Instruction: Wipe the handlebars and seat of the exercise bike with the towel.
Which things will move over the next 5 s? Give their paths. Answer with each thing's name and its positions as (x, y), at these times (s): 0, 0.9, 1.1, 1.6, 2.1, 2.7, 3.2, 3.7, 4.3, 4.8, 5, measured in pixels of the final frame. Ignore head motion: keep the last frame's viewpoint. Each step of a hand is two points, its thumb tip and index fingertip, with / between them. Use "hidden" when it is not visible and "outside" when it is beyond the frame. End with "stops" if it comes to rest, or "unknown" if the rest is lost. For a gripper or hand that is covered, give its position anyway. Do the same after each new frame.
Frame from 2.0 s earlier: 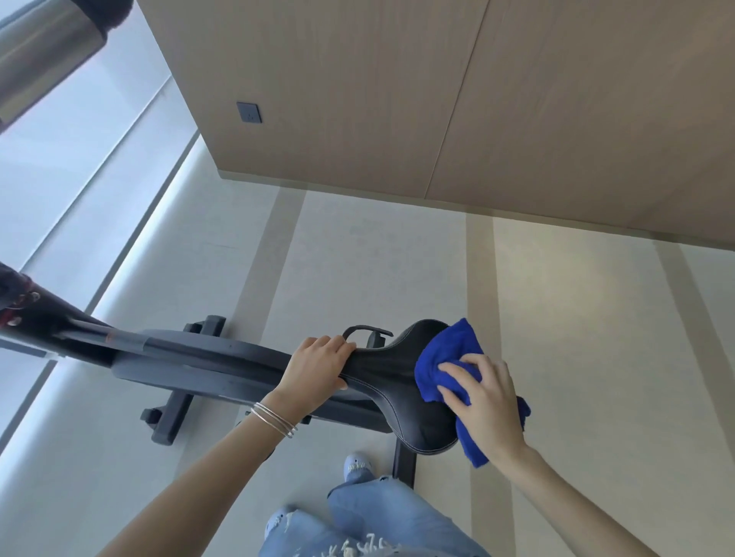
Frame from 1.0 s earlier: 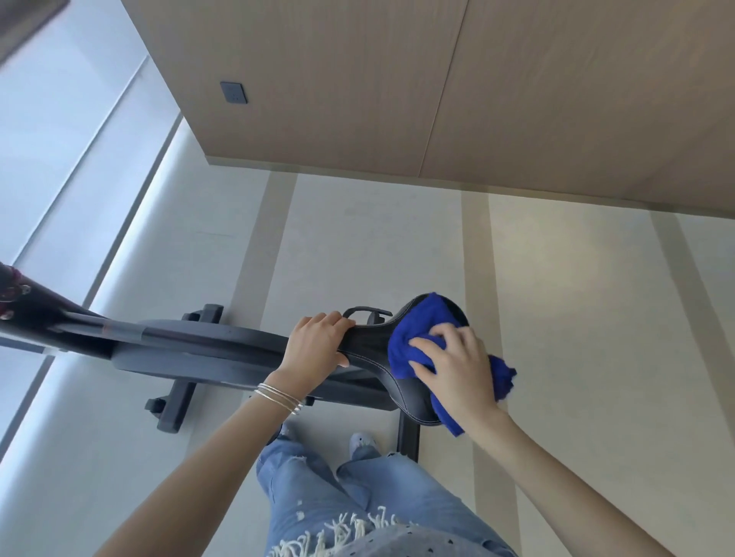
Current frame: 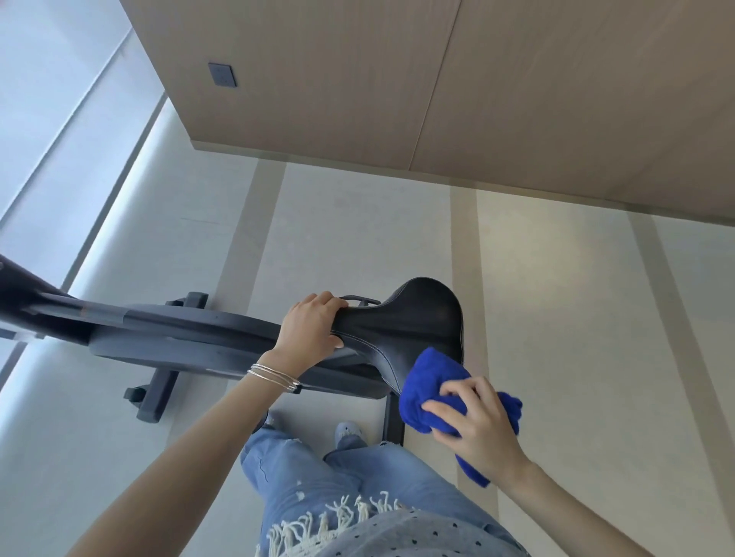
blue towel: (440, 390) (453, 315) (448, 326) (396, 309) (350, 308) (409, 283) (452, 303) (348, 326) (435, 402) (439, 332) (436, 304)
left hand: (339, 339)/(345, 303) (340, 336)/(344, 304) (340, 336)/(345, 299) (317, 329)/(316, 302) (304, 338)/(298, 310) (328, 328)/(326, 295) (313, 334)/(328, 299) (288, 343)/(296, 305) (343, 337)/(357, 301) stops
right hand: (439, 411)/(430, 401) (443, 319)/(444, 303) (439, 335)/(439, 317) (384, 314)/(378, 303) (328, 305)/(315, 302) (399, 285)/(385, 287) (443, 311)/(442, 292) (343, 351)/(331, 336) (429, 417)/(421, 403) (424, 336)/(431, 320) (425, 301)/(431, 283)

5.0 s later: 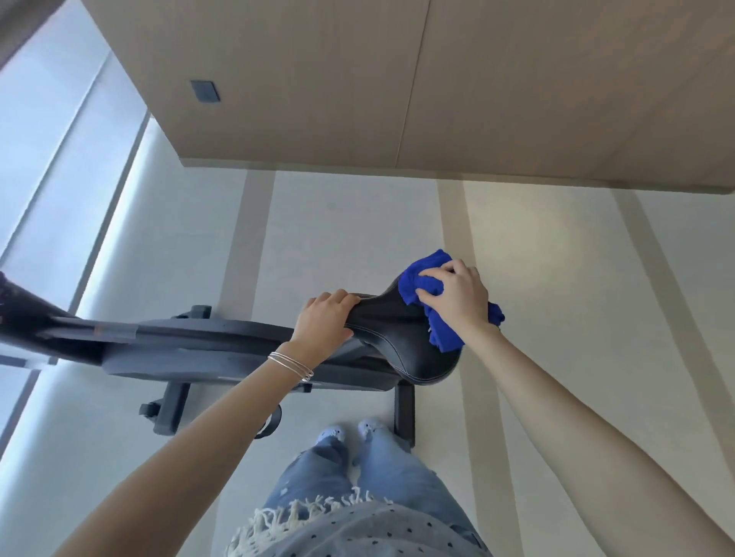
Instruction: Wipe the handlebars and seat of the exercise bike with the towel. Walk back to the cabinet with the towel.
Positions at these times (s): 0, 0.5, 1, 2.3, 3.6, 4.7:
blue towel: (432, 291) (422, 308) (381, 307) (510, 506) outside outside
left hand: (350, 325)/(357, 297) (351, 327)/(355, 294) (313, 355)/(311, 314) (397, 472)/(402, 431) outside outside
right hand: (421, 289)/(425, 271) (418, 321)/(414, 305) (377, 316)/(366, 304) (489, 493)/(493, 459) outside outside

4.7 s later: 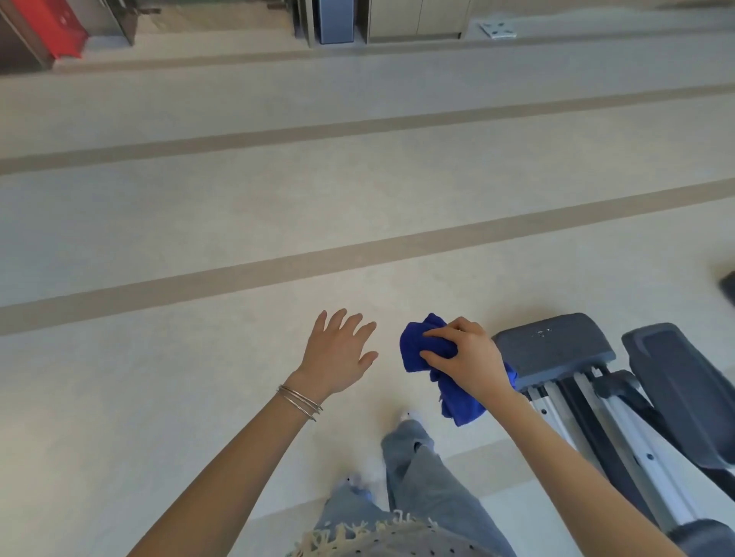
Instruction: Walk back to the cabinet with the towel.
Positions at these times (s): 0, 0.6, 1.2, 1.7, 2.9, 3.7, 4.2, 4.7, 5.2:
blue towel: (440, 356) (471, 242) (480, 183) (453, 122) (496, 54) outside outside outside outside
left hand: (375, 347)/(373, 315) (413, 241)/(409, 222) (431, 174)/(429, 162) (413, 111)/(413, 102) (469, 47)/(467, 43) outside outside outside outside
right hand: (426, 350)/(424, 334) (459, 237)/(457, 229) (471, 179)/(470, 174) (445, 118)/(446, 115) (489, 52)/(489, 51) outside outside outside outside

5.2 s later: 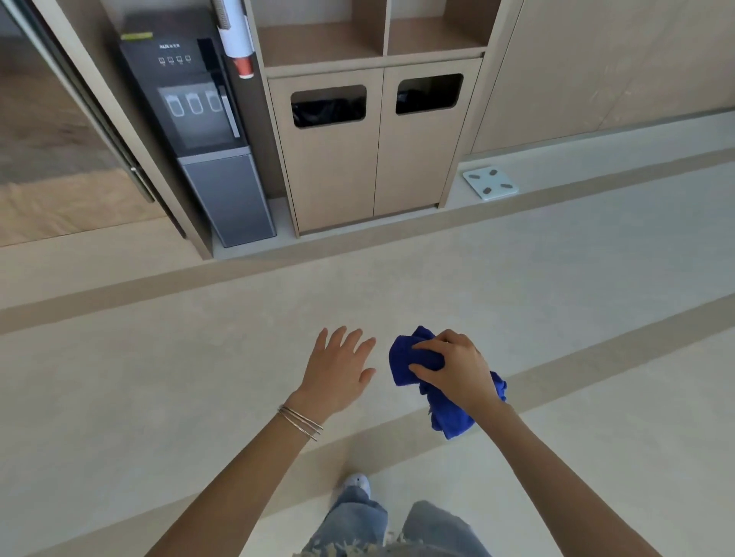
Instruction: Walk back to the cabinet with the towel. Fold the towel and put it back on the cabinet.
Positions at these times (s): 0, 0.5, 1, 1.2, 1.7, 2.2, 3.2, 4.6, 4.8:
blue towel: (428, 368) (397, 286) (403, 185) (400, 176) (376, 115) (370, 87) (352, 49) stops
left hand: (372, 361)/(373, 329) (350, 293)/(351, 269) (367, 190)/(366, 174) (364, 182)/(362, 166) (346, 124)/(347, 112) (343, 97)/(342, 86) (332, 67)/(327, 61) (348, 55)/(337, 41) (342, 60)/(338, 45)
right hand: (414, 362)/(412, 345) (384, 283)/(383, 272) (393, 181)/(392, 176) (391, 172)/(390, 168) (367, 112)/(367, 109) (362, 84)/(362, 82) (346, 49)/(343, 45) (354, 42)/(345, 45) (356, 41)/(350, 44)

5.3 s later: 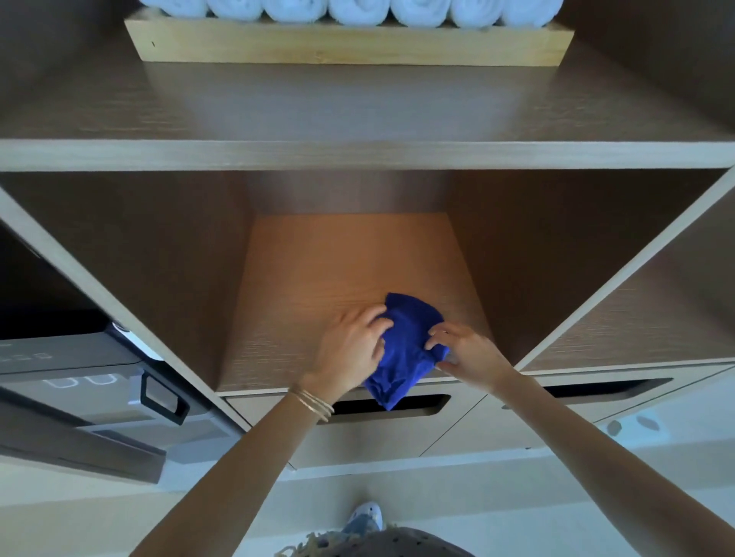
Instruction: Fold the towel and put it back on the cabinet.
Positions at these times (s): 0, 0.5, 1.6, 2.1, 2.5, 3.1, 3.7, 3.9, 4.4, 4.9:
blue towel: (404, 347) (398, 341) (405, 371) (397, 278) (401, 315) (400, 314) (424, 272) (425, 270) (424, 250) (420, 225)
left hand: (378, 340)/(390, 322) (393, 417)/(383, 363) (375, 358)/(380, 357) (369, 311)/(382, 300) (385, 329)/(390, 310) (360, 368)/(385, 341) (389, 305)/(416, 281) (405, 317)/(412, 287) (425, 312)/(414, 272) (423, 283)/(410, 243)
right hand: (437, 363)/(426, 347) (428, 395)/(425, 367) (435, 348)/(428, 340) (438, 309)/(425, 293) (426, 334)/(418, 319) (423, 374)/(415, 352) (461, 310)/(436, 285) (444, 311)/(439, 289) (435, 295)/(435, 271) (428, 270)/(429, 246)

